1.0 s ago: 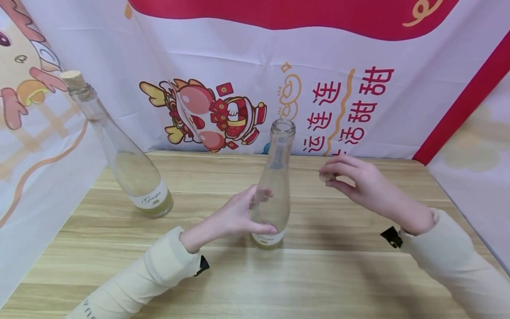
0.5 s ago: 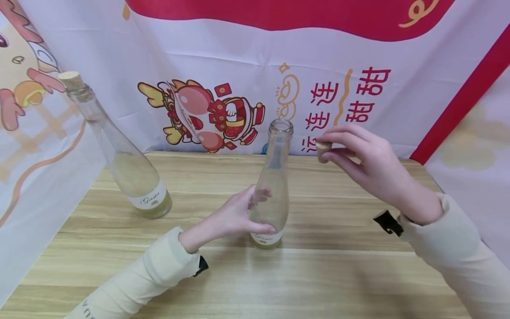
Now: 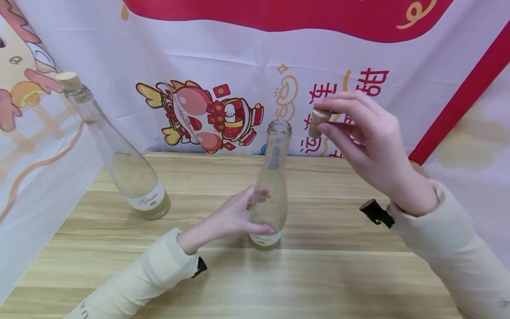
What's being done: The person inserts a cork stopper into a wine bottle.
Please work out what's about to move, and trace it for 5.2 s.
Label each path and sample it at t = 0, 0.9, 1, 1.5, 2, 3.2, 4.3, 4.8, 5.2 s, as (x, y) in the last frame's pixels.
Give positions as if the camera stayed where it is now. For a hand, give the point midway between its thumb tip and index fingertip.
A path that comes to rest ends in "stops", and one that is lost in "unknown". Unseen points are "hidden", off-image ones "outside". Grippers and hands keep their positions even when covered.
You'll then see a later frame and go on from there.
cork stopper: (318, 122) (283, 114) (282, 116) (280, 121) (279, 123) (281, 122) (281, 121) (286, 117) (330, 87)
clear glass wine bottle: (271, 191) (270, 191) (270, 191) (270, 192) (270, 191) (271, 191) (270, 192) (274, 189) (306, 168)
left hand: (268, 208) (268, 208) (268, 207) (267, 209) (268, 209) (268, 209) (264, 224) (270, 223) (294, 209)
right hand: (314, 123) (278, 113) (278, 115) (276, 122) (276, 123) (280, 125) (262, 192) (264, 188) (294, 168)

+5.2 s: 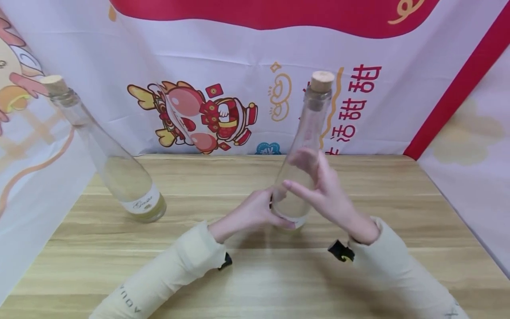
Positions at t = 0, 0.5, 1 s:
cork stopper: (321, 84) (410, 47) (486, 46)
clear glass wine bottle: (300, 167) (358, 144) (407, 143)
left hand: (289, 209) (331, 187) (371, 182)
right hand: (287, 167) (341, 141) (394, 134)

